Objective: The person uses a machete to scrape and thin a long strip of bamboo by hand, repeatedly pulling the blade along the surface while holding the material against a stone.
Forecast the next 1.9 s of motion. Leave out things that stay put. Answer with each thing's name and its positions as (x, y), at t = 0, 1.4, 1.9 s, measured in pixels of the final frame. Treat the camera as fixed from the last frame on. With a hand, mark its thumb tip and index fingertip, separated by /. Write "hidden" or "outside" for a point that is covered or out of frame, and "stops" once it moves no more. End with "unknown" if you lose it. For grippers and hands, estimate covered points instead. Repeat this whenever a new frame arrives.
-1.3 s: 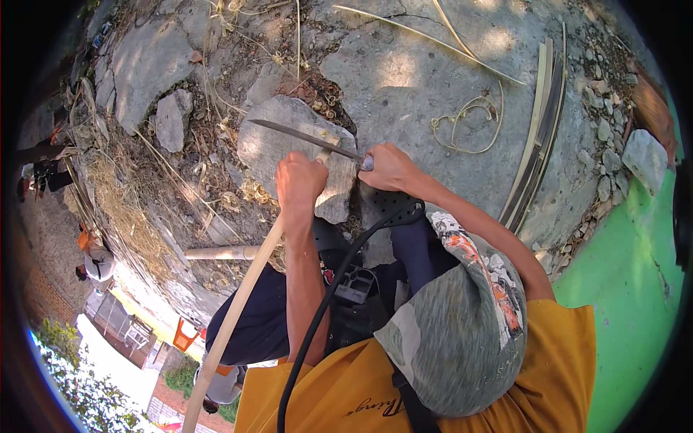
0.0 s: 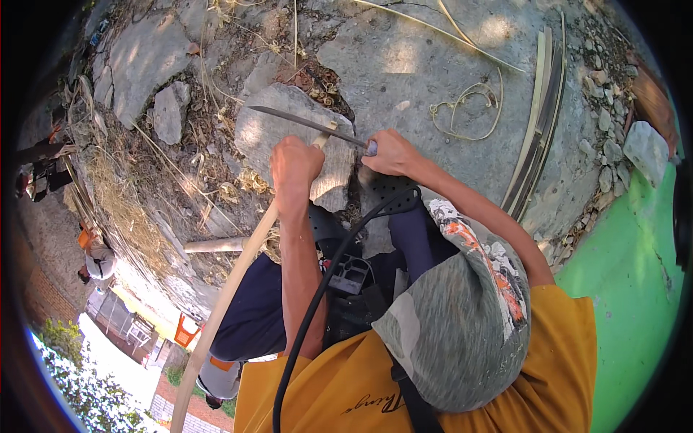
long pale bamboo strip: (234, 280) (209, 298) (213, 293)
left hand: (312, 146)/(300, 150) (296, 138)/(281, 140) (301, 138)/(286, 144)

